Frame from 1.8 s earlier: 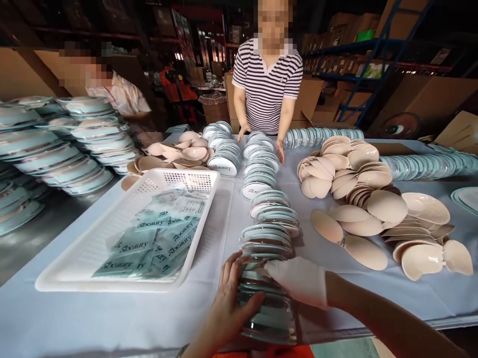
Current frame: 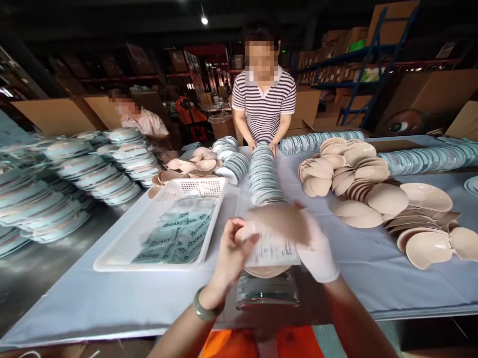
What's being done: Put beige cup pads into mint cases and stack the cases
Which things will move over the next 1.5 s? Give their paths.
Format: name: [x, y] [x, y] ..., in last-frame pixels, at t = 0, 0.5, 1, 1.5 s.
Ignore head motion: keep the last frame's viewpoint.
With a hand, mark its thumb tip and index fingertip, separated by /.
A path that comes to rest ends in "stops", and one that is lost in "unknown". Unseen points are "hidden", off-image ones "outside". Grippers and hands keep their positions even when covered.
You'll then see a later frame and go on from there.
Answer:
row of mint cases: [267, 268] [267, 254] [265, 254] [264, 244]
beige cup pad pair: [275, 231] [288, 279] [276, 296] hidden
left hand: [261, 237]/[248, 228] [267, 319]/[259, 278] [271, 319]/[258, 275] [243, 288]/[232, 247]
right hand: [284, 231]/[276, 225] [285, 288]/[280, 279] [292, 294]/[287, 301] [311, 222]/[307, 211]

